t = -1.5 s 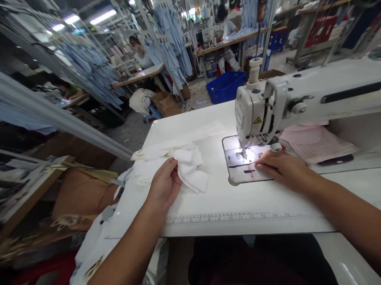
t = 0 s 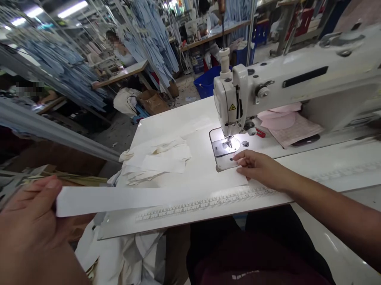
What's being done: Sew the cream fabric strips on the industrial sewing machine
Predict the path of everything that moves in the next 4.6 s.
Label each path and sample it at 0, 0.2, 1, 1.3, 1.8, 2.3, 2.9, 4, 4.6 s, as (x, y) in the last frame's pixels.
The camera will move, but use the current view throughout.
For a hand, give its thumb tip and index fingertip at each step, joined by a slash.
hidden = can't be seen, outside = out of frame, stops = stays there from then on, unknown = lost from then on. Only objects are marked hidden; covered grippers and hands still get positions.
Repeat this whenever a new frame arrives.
cream fabric strip: (152, 194) (183, 179) (192, 181) (226, 175) (229, 175) (230, 175) (229, 174) (219, 156) (219, 153)
right hand: (237, 171)/(233, 164) (239, 169)/(233, 162) (237, 170)/(233, 158) (237, 170)/(231, 156) (238, 165)/(234, 153) (238, 165)/(235, 153) (238, 164)/(236, 152) (236, 155)/(233, 155) (235, 153)/(231, 151)

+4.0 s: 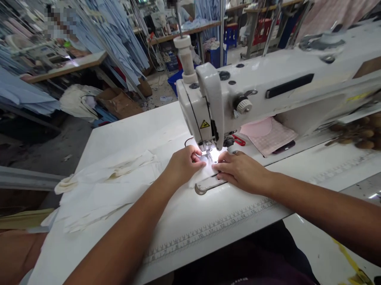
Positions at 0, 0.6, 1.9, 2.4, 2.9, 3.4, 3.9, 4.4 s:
cream fabric strip: (198, 176) (198, 172) (196, 162) (189, 153) (170, 153) (143, 212) (28, 213) (143, 147)
left hand: (205, 163)/(201, 158) (204, 158)/(199, 156) (200, 165)/(210, 168) (197, 159)/(206, 159) (202, 159)/(203, 157) (128, 199)/(132, 196) outside/(12, 215) (143, 146)/(145, 145)
right hand: (218, 174)/(214, 172) (217, 170)/(212, 167) (219, 170)/(214, 167) (217, 167)/(218, 167) (220, 162)/(218, 164) (259, 197)/(245, 194) unknown

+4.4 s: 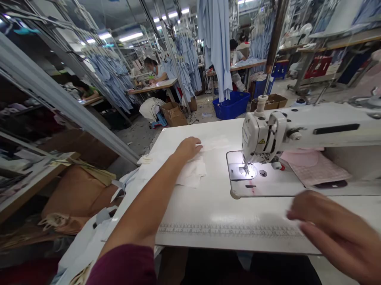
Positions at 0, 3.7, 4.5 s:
cream fabric strip: hidden (231, 225) (239, 221)
left hand: (200, 146)/(201, 146) (162, 213)/(155, 212) (164, 209)/(165, 204)
right hand: (297, 229)/(285, 225) (318, 222)/(313, 221) (339, 217)/(336, 221)

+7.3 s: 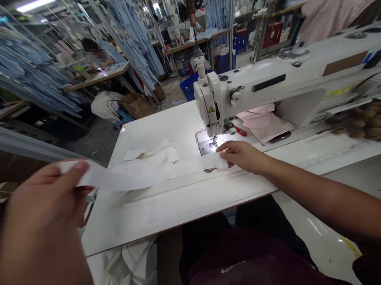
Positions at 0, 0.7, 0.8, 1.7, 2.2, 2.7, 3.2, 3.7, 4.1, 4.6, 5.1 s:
cream fabric strip: (152, 174) (199, 170) (209, 166) (196, 167) (196, 166) (212, 166) (211, 164) (216, 163) stops
right hand: (221, 155)/(217, 154) (218, 160)/(216, 151) (221, 157)/(218, 151) (224, 158)/(220, 152) (224, 158)/(220, 152) (225, 157)/(222, 149) (219, 160)/(217, 149) (224, 155)/(221, 146) stops

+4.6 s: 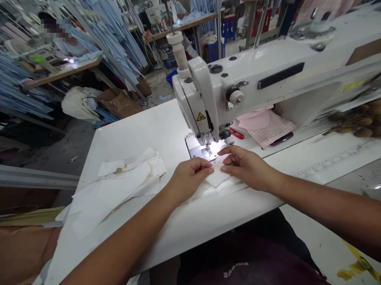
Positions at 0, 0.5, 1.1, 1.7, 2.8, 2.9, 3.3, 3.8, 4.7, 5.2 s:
cream fabric strip: (211, 179) (210, 179) (203, 180) (193, 182) (190, 173) (190, 173) (192, 170) (192, 170) (192, 168) (197, 173)
left hand: (213, 169)/(212, 170) (211, 166)/(210, 167) (206, 164)/(208, 170) (204, 160)/(201, 163) (201, 150)/(196, 153) unknown
right hand: (221, 167)/(217, 157) (220, 166)/(217, 155) (218, 164)/(213, 153) (219, 165)/(221, 171) (218, 161)/(213, 160) (218, 160)/(214, 160) (227, 160)/(215, 163) (216, 158)/(215, 160) (216, 153)/(220, 157) (221, 158)/(221, 165)

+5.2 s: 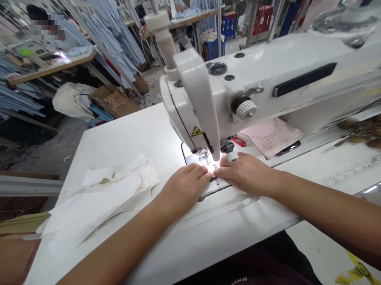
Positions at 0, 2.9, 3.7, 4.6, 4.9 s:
cream fabric strip: hidden outside (184, 262) (76, 273) (179, 214)
left hand: (206, 178)/(212, 179) (71, 200)/(77, 197) outside outside (172, 215)/(167, 199)
right hand: (222, 171)/(221, 177) (287, 206)/(273, 189) (288, 216)/(286, 202) (223, 196)/(219, 183) (219, 191)/(213, 180)

